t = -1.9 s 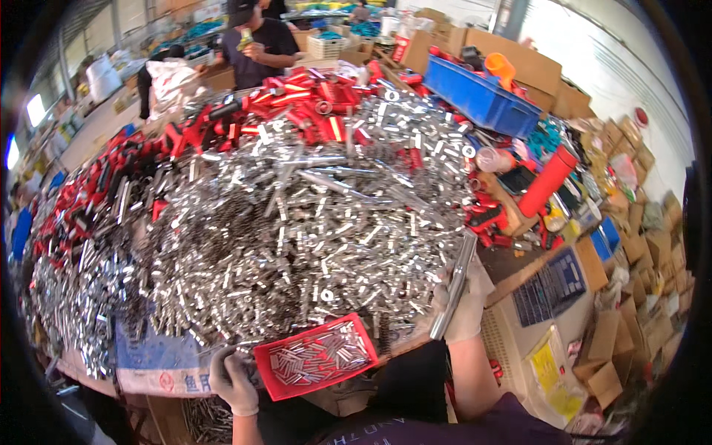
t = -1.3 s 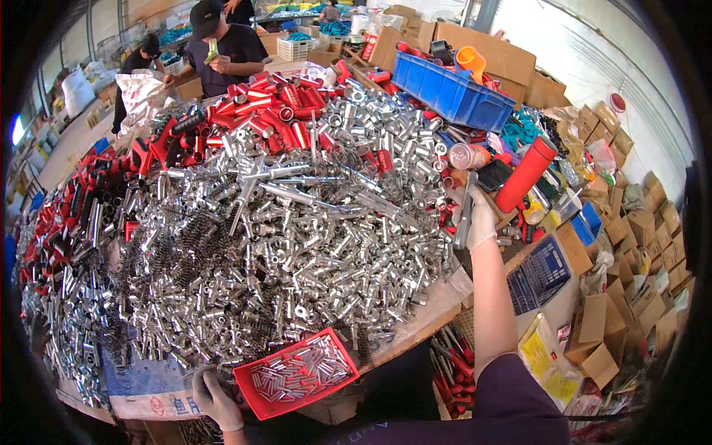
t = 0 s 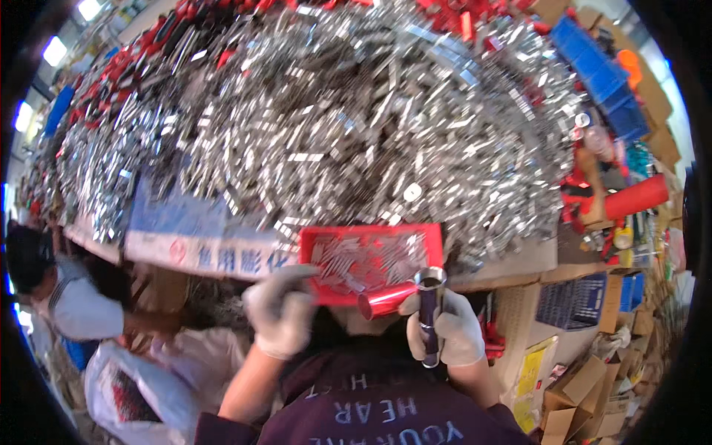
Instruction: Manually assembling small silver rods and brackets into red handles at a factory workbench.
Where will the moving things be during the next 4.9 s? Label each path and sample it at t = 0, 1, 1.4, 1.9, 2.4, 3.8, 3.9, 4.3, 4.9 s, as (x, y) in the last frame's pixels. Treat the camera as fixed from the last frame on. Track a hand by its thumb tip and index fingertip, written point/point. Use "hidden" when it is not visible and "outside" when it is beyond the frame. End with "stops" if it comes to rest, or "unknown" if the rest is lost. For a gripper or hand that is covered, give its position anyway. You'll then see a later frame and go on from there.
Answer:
silver metal tube: (429, 315) (392, 358) (396, 340) (400, 313) (402, 312) hidden hidden hidden hidden
red cylindrical sleeve: (387, 300) (360, 349) (389, 292) (394, 255) (392, 265) hidden hidden (390, 270) (367, 322)
red and black pistol-grip handle: hidden hidden hidden hidden hidden outside outside (326, 60) (298, 299)
dark coil spring: hidden hidden hidden (284, 165) (328, 211) hidden hidden hidden hidden
left hand: (306, 291)/(310, 270) (353, 362)/(349, 334) (349, 276)/(345, 254) (294, 161)/(291, 152) (308, 212)/(304, 197) (290, 26)/(287, 25) (284, 28)/(281, 26) (291, 75)/(285, 65) (275, 314)/(274, 268)
right hand: (437, 321)/(400, 306) (373, 384)/(375, 352) (363, 315)/(372, 287) (364, 287)/(372, 273) (364, 292)/(371, 275) (361, 304)/(361, 275) (356, 309)/(364, 277) (361, 290)/(371, 272) (360, 338)/(371, 316)

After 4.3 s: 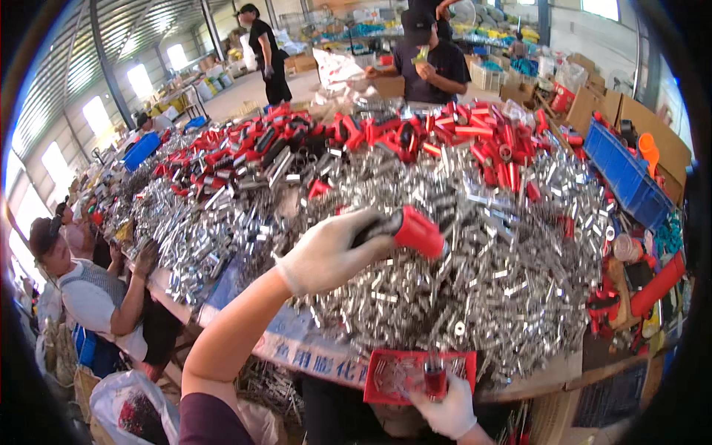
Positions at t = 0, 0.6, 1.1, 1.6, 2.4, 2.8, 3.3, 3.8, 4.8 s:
red cylindrical sleeve: (435, 378) (410, 415) (400, 418) (380, 413) (385, 433) hidden hidden hidden (405, 431)
red and black pistol-grip handle: (407, 230) (369, 389) (365, 408) (359, 411) (356, 411) (386, 435) (338, 444) (371, 427) (389, 398)
left hand: (384, 242)/(378, 228) (353, 396)/(355, 368) (375, 409)/(350, 391) (373, 411)/(339, 394) (377, 422)/(358, 418) (380, 443)/(361, 428) (317, 443)/(337, 401) (379, 418)/(343, 408) (415, 406)/(400, 408)
right hand: (410, 391)/(420, 379) (402, 426)/(414, 410) (391, 432)/(403, 414) (375, 434)/(377, 420) outside outside (385, 430)/(386, 419) (377, 438)/(379, 427) (381, 439)/(389, 431)

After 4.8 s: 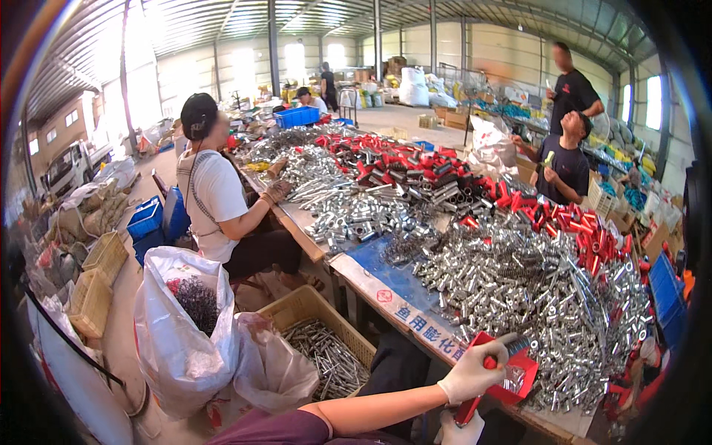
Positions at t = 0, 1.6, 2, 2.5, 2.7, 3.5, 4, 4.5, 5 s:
red cylindrical sleeve: (466, 411) (490, 417) (482, 416) (486, 406) (486, 408) (487, 413) (477, 408) (473, 411) (458, 411)
red and black pistol-grip handle: (492, 358) (489, 370) (469, 369) (482, 356) (484, 361) (480, 362) (475, 358) (487, 374) (488, 366)
left hand: (504, 372)/(495, 368) (465, 362)/(492, 350) (294, 115)/(281, 106) (128, 107)/(122, 113) (135, 114)/(130, 117) (133, 123)/(127, 123) (465, 337)/(471, 310) (512, 366)/(497, 359) (500, 362)/(501, 357)
right hand: (444, 411)/(452, 408) (457, 422)/(460, 412) (455, 415)/(462, 404) (461, 406)/(467, 394) (461, 412)/(470, 399) (459, 413)/(467, 399) (450, 410)/(461, 397) (453, 415)/(458, 409) (436, 413)/(436, 411)

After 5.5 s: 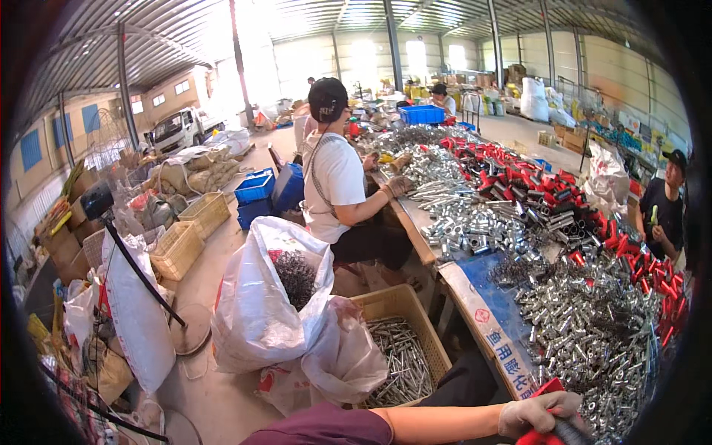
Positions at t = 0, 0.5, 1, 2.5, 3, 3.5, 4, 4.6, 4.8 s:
red and black pistol-grip handle: (554, 434) (578, 406) (581, 403) (560, 372) (551, 400) (580, 396) hidden hidden hidden
left hand: (546, 429)/(580, 417) (581, 398)/(594, 394) (584, 409)/(596, 387) (559, 378)/(566, 366) (550, 402)/(572, 391) (580, 410)/(589, 380) (548, 362)/(551, 357) (532, 354)/(537, 345) (528, 362)/(532, 352)
right hand: outside outside (484, 439)/(487, 432) (471, 435)/(470, 436) (467, 442)/outside (502, 431)/(499, 436) outside unknown

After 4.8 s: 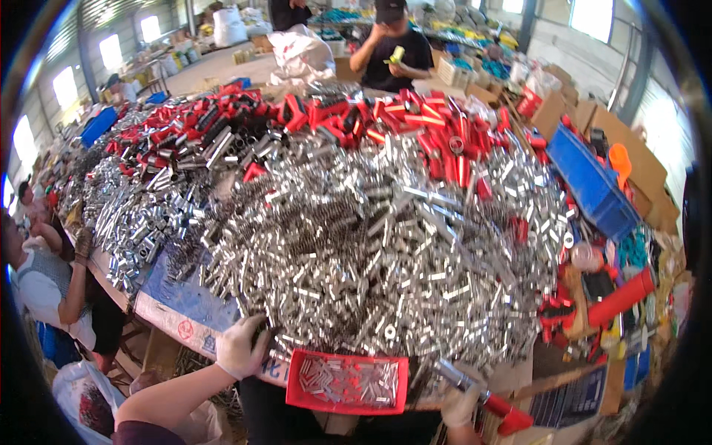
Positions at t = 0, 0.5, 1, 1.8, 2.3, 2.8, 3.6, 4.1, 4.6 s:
silver metal tube: (462, 380) (449, 376) (453, 376) (410, 410) (389, 414) (383, 399) (387, 411) (393, 401) (384, 408)
red cylindrical sleeve: (497, 405) (484, 395) (489, 403) (457, 443) (451, 423) (445, 411) (440, 407) (435, 404) (438, 417)
red and black pistol-grip handle: (516, 422) (515, 422) (514, 422) outside (483, 427) (477, 418) (493, 397) (486, 402) (484, 422)
small silver stepped rod: hidden hidden (265, 331) (290, 365) (328, 406) (322, 383) (341, 398) (365, 392) (321, 388)
left hand: (265, 333)/(261, 318) (267, 331)/(263, 319) (271, 335)/(256, 319) (272, 365)/(276, 365) (320, 403)/(320, 397) (320, 395)/(323, 375) (340, 406)/(339, 389) (362, 402)/(370, 383) (318, 394)/(322, 375)
right hand: (483, 386)/(457, 366) (459, 390)/(443, 370) (466, 382)/(449, 361) (410, 427)/(412, 384) (407, 416)/(374, 394) (397, 400)/(371, 380) (367, 412)/(360, 384) (367, 400)/(366, 375) (371, 411)/(360, 388)

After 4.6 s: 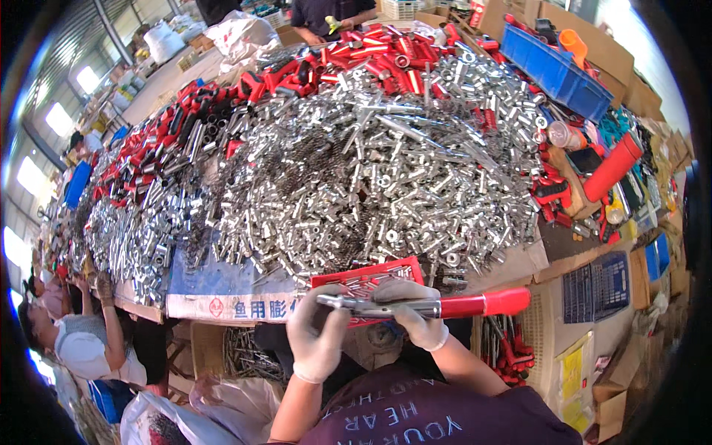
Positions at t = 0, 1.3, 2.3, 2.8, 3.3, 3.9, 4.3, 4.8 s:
silver metal tube: (407, 309) (411, 293) (422, 310) (434, 333) (431, 327) (433, 327) (437, 340) (401, 351)
red cylindrical sleeve: (462, 306) (458, 301) (477, 305) (487, 315) (483, 314) (486, 313) (485, 316) (433, 351)
red and black pistol-grip handle: (507, 301) hidden (520, 302) (527, 300) (514, 304) (518, 303) (527, 290) (478, 348)
small silver stepped rod: (343, 303) (368, 287) hidden hidden hidden hidden hidden hidden
silver metal end cap: hidden (172, 228) (362, 316) (383, 349) (365, 342) (376, 337) (393, 361) (385, 348)
left hand: (342, 309)/(340, 289) (169, 223)/(161, 226) (364, 323)/(360, 305) (378, 359)/(374, 357) (360, 344)/(367, 318) (370, 345)/(369, 307) (394, 381)/(404, 352) (390, 358)/(390, 343)
right hand: (395, 314)/(380, 296) (429, 296)/(406, 278) (393, 319)/(394, 300) (407, 348)/(404, 332) (405, 339)/(403, 322) (410, 335)/(408, 319) (399, 351)/(403, 339) (454, 351)/(454, 332)

